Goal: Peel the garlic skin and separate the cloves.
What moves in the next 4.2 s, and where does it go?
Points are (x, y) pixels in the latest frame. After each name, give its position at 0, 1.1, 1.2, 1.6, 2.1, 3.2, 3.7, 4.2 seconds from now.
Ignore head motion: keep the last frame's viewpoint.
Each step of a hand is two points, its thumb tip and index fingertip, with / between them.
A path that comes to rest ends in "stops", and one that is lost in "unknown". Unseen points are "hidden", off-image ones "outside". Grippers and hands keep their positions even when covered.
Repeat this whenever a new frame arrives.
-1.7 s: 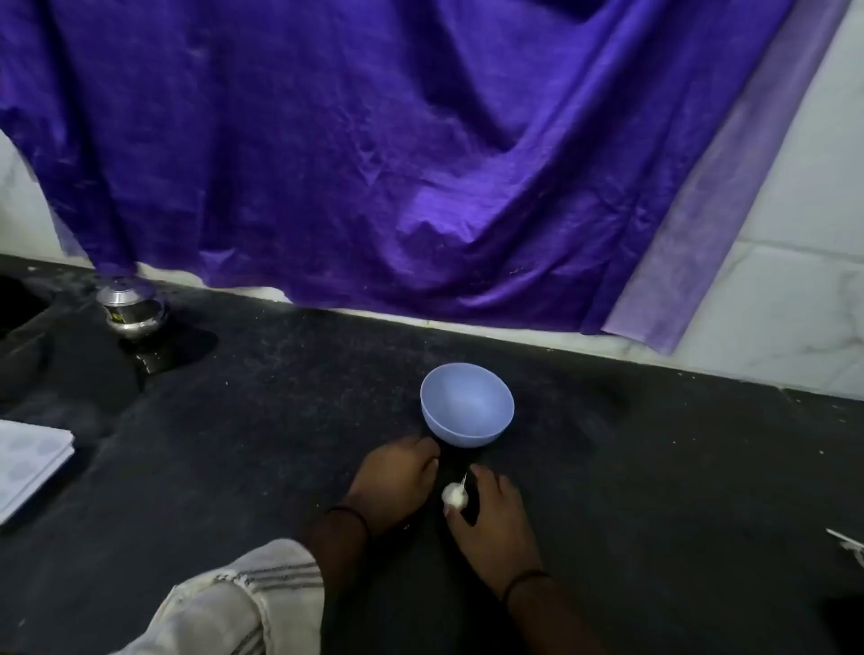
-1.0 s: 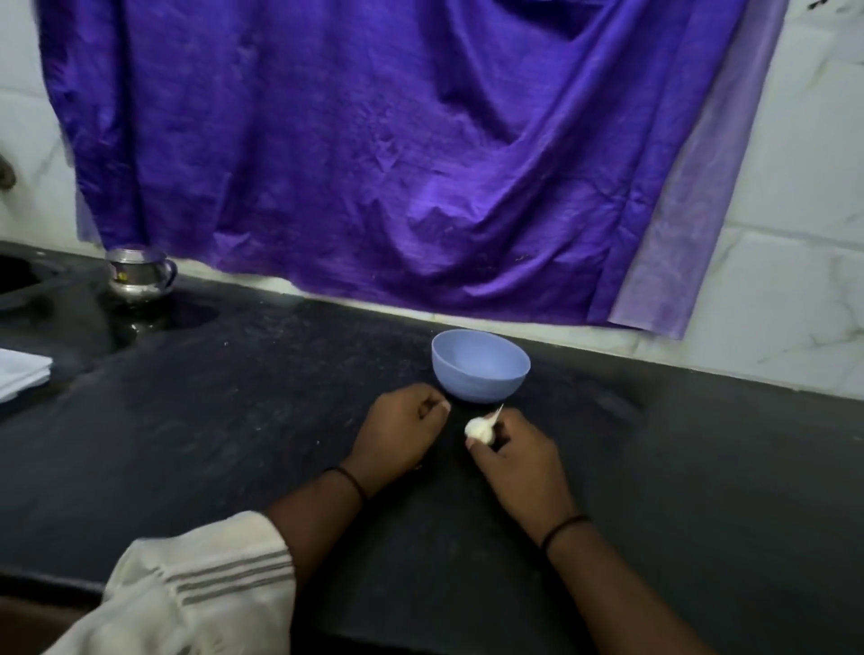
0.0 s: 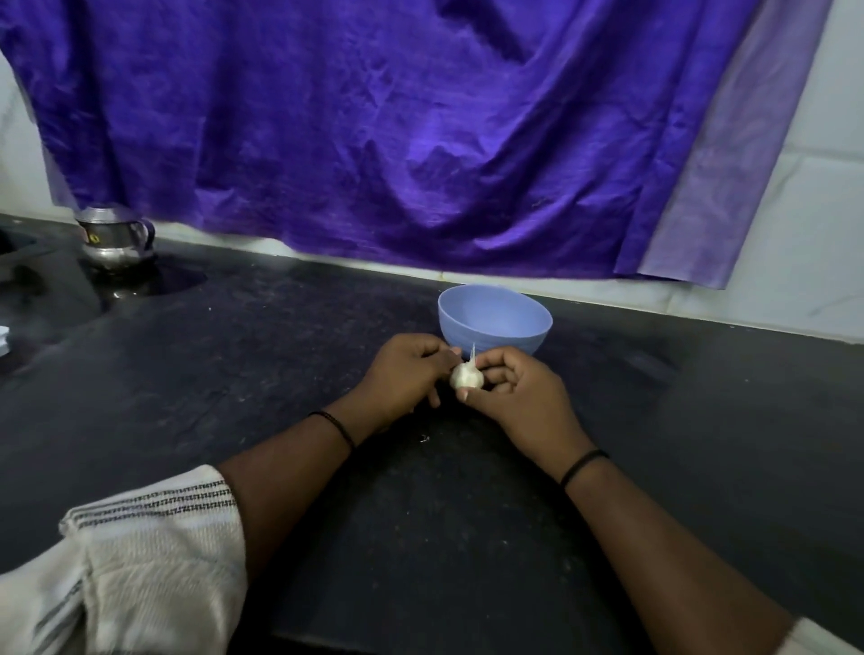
white garlic bulb: (467, 377) (468, 362) (472, 355) (467, 369) (474, 380) (473, 389) (468, 380) (477, 367)
left hand: (456, 347)/(456, 370) (462, 349)/(464, 360) (466, 342)/(463, 365) (469, 347)/(460, 377) (484, 362)/(461, 386) (474, 370)/(468, 387) (470, 387)/(472, 393) (487, 336)/(481, 391)
right hand: (457, 396)/(470, 371) (471, 372)/(473, 356) (472, 370)/(477, 351) (474, 366)/(468, 357) (470, 380)/(468, 371) (477, 394)/(476, 376) (475, 386)/(472, 376) (481, 360)/(482, 366)

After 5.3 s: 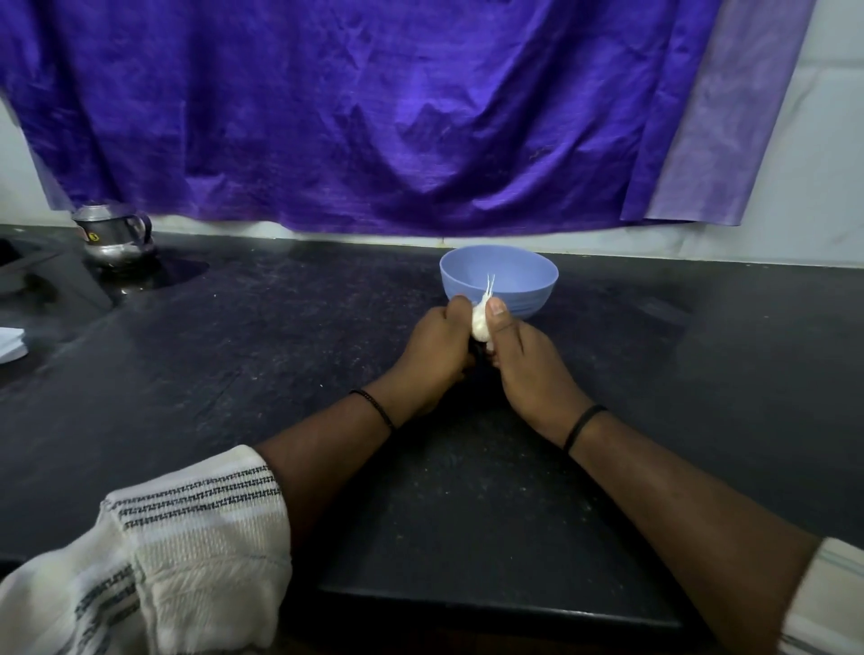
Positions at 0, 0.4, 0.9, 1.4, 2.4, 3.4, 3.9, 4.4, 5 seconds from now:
left hand: (464, 297)/(485, 332) (467, 290)/(484, 332) (467, 295)/(466, 332) (461, 300)/(460, 338) (491, 308)/(483, 356) (473, 291)/(489, 331) (474, 311)/(472, 331) (462, 321)/(451, 310) (483, 283)/(472, 331)
right hand: (486, 300)/(458, 329) (490, 307)/(477, 314) (496, 304)/(477, 308) (475, 334)/(475, 319) (475, 355)/(485, 318) (501, 298)/(478, 312) (492, 306)/(481, 299) (485, 326)/(480, 319) (475, 345)/(487, 321)

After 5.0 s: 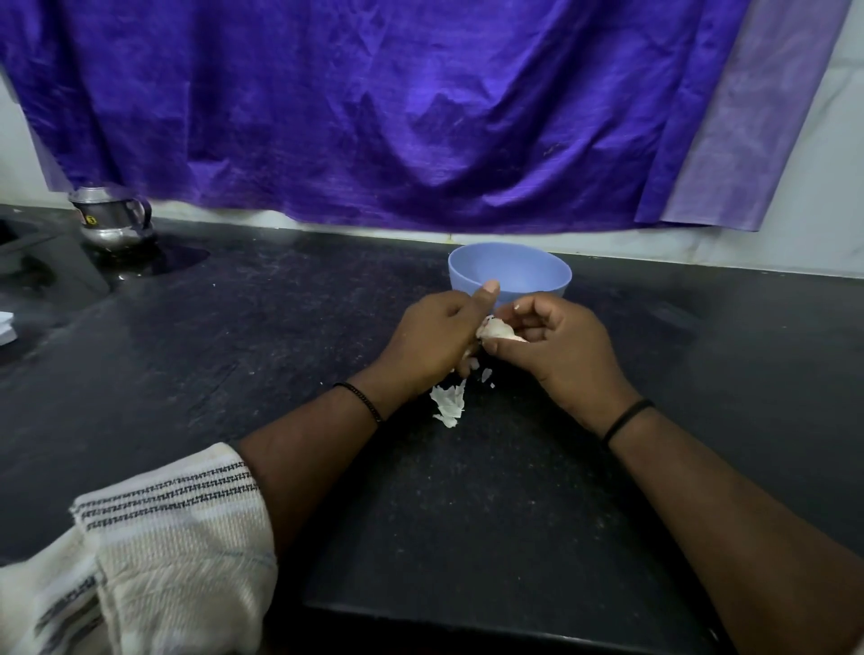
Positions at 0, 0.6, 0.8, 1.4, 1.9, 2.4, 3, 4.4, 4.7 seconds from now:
white garlic bulb: (497, 331) (494, 323) (491, 323) (496, 329) (498, 317) (503, 325) (504, 322) (507, 304) (508, 311)
left hand: (495, 283)/(481, 331) (484, 297)/(488, 323) (488, 305)/(489, 332) (477, 290)/(484, 329) (478, 296)/(486, 306) (491, 289)/(500, 338) (484, 286)/(490, 335) (507, 295)/(502, 338) (506, 314)/(500, 330)
right hand: (484, 347)/(498, 322) (483, 328)/(491, 321) (490, 311)/(496, 333) (505, 301)/(501, 322) (510, 299)/(497, 301) (512, 289)/(492, 317) (518, 302)/(492, 317) (516, 289)/(499, 316) (520, 292)/(507, 325)

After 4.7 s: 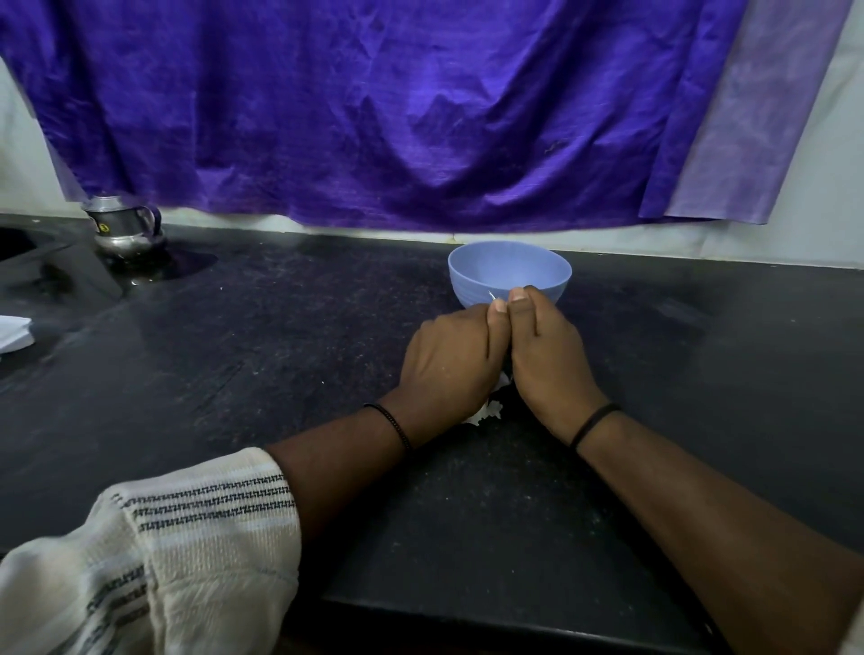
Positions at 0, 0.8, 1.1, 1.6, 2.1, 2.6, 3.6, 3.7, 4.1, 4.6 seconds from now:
white garlic bulb: (505, 308) (497, 308) (497, 307) (483, 314) (502, 319) (497, 322) (507, 310) stops
left hand: (502, 311)/(498, 327) (481, 293)/(487, 344) (482, 286)/(491, 326) (479, 292)/(464, 324) (489, 302)/(481, 332) (488, 296)/(486, 325) (502, 282)/(508, 341) (504, 284)/(515, 323) (488, 286)/(502, 320) (484, 290)/(499, 325)
right hand: (517, 289)/(504, 322) (509, 304)/(500, 323) (510, 305)/(493, 310) (503, 357)/(500, 334) (494, 314)/(496, 318) (503, 335)/(492, 322) (503, 299)/(501, 307) (502, 298)/(505, 318) (507, 291)/(513, 314) (513, 291)/(512, 311)

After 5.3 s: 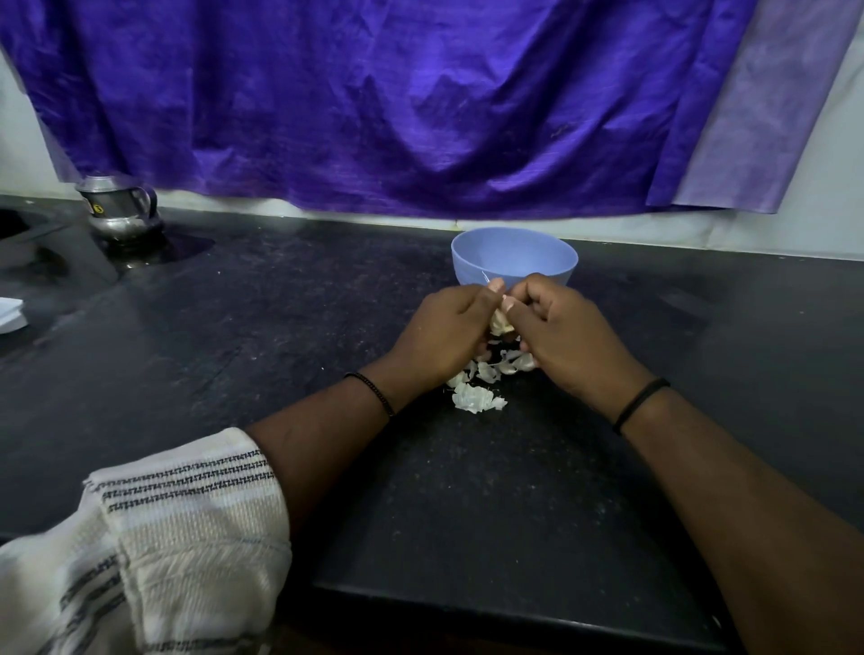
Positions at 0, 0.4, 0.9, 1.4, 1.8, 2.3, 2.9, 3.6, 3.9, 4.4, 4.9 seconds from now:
white garlic bulb: (501, 317) (505, 301) (509, 294) (517, 300) (518, 306) (529, 297) (516, 301) (518, 305) (521, 299) stops
left hand: (498, 277)/(499, 325) (498, 281)/(495, 326) (484, 271)/(483, 311) (499, 290)/(493, 309) (501, 301)/(492, 316) (495, 296)/(488, 305) (507, 302)/(488, 322) (513, 285)/(514, 310) (513, 279)/(515, 313) (505, 281)/(527, 309) (511, 268)/(534, 290)
right hand: (502, 298)/(504, 314) (506, 289)/(512, 306) (522, 274)/(516, 294) (511, 301)/(511, 299) (503, 313)/(502, 304) (539, 284)/(538, 286) (521, 293)/(514, 288) (520, 267)/(510, 306) (525, 258)/(496, 315) (526, 270)/(499, 317) (524, 267)/(499, 299)

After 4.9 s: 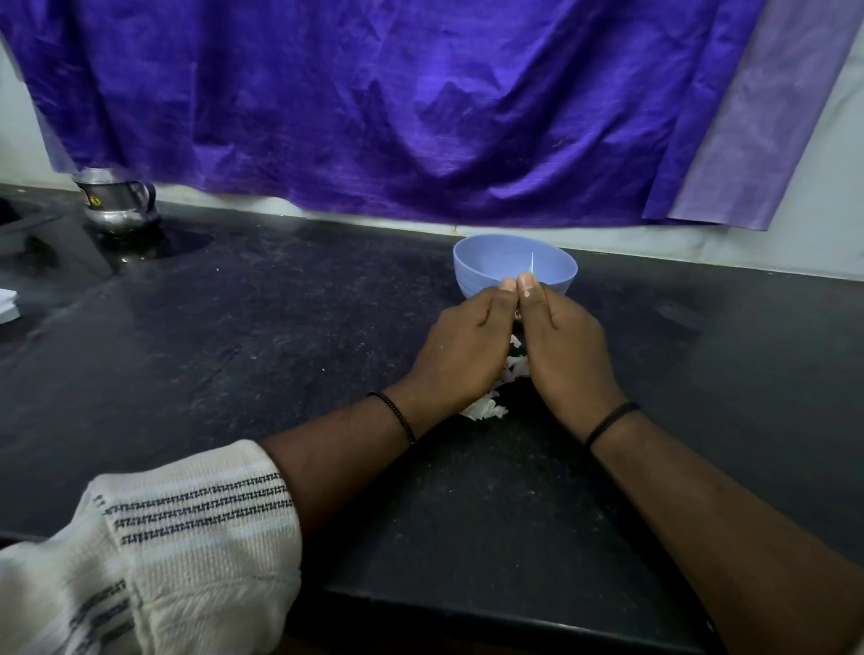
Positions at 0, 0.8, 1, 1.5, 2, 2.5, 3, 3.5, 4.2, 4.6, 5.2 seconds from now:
left hand: (515, 276)/(536, 298) (505, 281)/(519, 314) (498, 279)/(511, 311) (501, 284)/(517, 319) (495, 281)/(509, 315) (505, 289)/(508, 317) (491, 287)/(492, 318) (493, 291)/(483, 322) (514, 301)/(512, 336) (525, 301)/(537, 329) (504, 312)/(496, 339)
right hand: (528, 276)/(501, 306) (520, 281)/(487, 319) (521, 276)/(481, 308) (520, 289)/(493, 309) (520, 297)/(506, 330) (513, 287)/(488, 311) (520, 315)/(502, 319) (519, 316)/(512, 331) (524, 290)/(529, 301) (529, 282)/(530, 330) (539, 271)/(533, 333)

